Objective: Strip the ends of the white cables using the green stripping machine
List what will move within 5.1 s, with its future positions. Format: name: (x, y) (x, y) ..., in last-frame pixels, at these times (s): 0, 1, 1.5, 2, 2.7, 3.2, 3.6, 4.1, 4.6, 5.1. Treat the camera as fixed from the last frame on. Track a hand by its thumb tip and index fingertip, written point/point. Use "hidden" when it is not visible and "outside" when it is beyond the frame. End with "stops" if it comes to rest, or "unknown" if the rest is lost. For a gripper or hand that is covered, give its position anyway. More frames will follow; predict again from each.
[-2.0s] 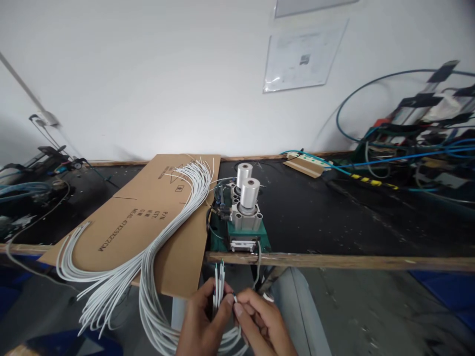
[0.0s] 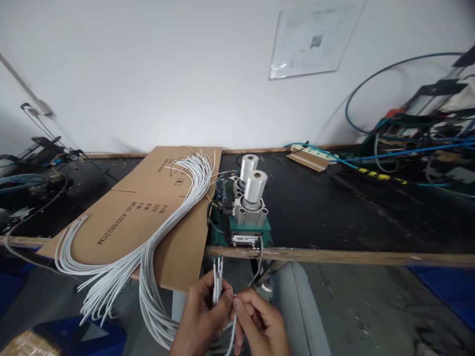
bundle of white cables: (217, 285) (222, 287) (225, 285) (219, 280) (222, 286) (221, 285) (223, 282) (211, 259) (210, 256) (207, 243)
single white cable: (235, 321) (240, 323) (244, 320) (240, 315) (240, 319) (237, 324) (239, 324) (245, 288) (239, 298) (255, 282)
left hand: (234, 288)/(227, 295) (233, 304)/(232, 308) (237, 302)/(236, 307) (233, 278)/(229, 289) (231, 302)/(231, 306) (237, 285)/(229, 298) (245, 283)/(232, 297) (229, 251)/(222, 263) (225, 248)/(217, 262) (220, 236)/(216, 249)
right hand: (234, 297)/(230, 319) (238, 307)/(247, 336) (247, 306)/(248, 328) (238, 298)/(242, 326) (246, 311)/(240, 319) unknown

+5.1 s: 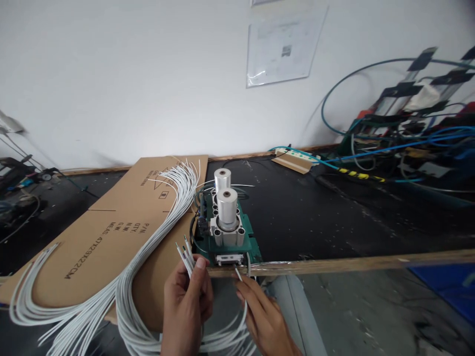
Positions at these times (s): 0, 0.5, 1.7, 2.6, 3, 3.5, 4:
bundle of white cables: (189, 266) (191, 265) (193, 269) (200, 310) (203, 327) (178, 318) (186, 341)
single white cable: (246, 305) (236, 294) (235, 292) (239, 331) (238, 347) hidden hidden
single white cable: hidden hidden hidden hidden hidden (212, 341) outside
right hand: (248, 297)/(234, 281) (237, 280)/(226, 264) (236, 280)/(226, 266) (248, 338)/(234, 312) (253, 355)/(235, 337) (215, 341)/(210, 348) (213, 353)/outside

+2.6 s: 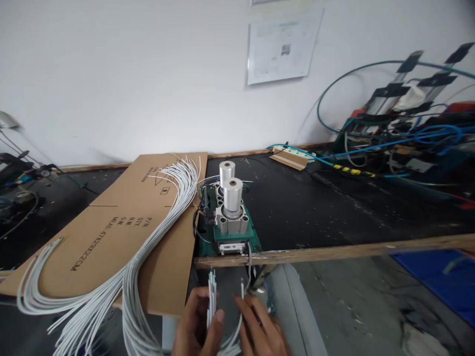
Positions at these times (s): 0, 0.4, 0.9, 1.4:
bundle of white cables: (206, 294) (208, 310) (185, 301) (194, 321)
single white cable: (241, 314) (241, 328) hidden hidden
single white cable: hidden hidden (217, 323) (219, 338)
right hand: (250, 321)/(236, 298) (254, 335)/(238, 319) (220, 321)/(215, 329) (220, 330)/(216, 352)

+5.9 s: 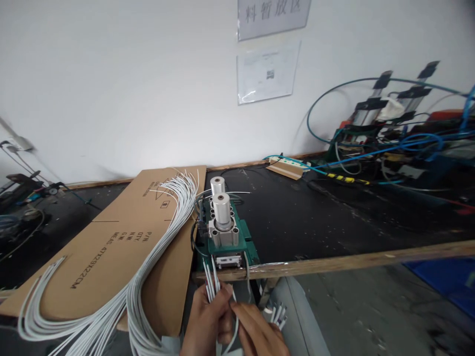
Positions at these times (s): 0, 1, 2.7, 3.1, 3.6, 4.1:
bundle of white cables: (212, 285) (192, 269) hidden (199, 331) (199, 334) (208, 336)
single white cable: (237, 321) (229, 286) hidden hidden hidden hidden
single white cable: hidden hidden (220, 342) (222, 338) (223, 343) (228, 352)
left hand: (230, 281)/(219, 295) (207, 255)/(204, 270) unknown
right hand: (252, 331)/(232, 307) (236, 280)/(228, 268) (223, 351)/(220, 355) (219, 342)/outside (217, 345)/outside (224, 349)/outside

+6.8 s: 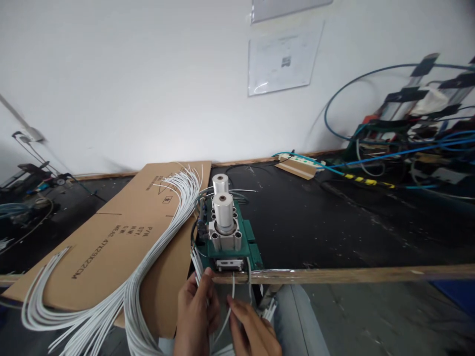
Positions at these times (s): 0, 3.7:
bundle of white cables: (198, 269) (192, 331)
left hand: (213, 268)/(206, 291) (208, 334)/(213, 342)
right hand: (235, 317)/(228, 301) (217, 346)/outside

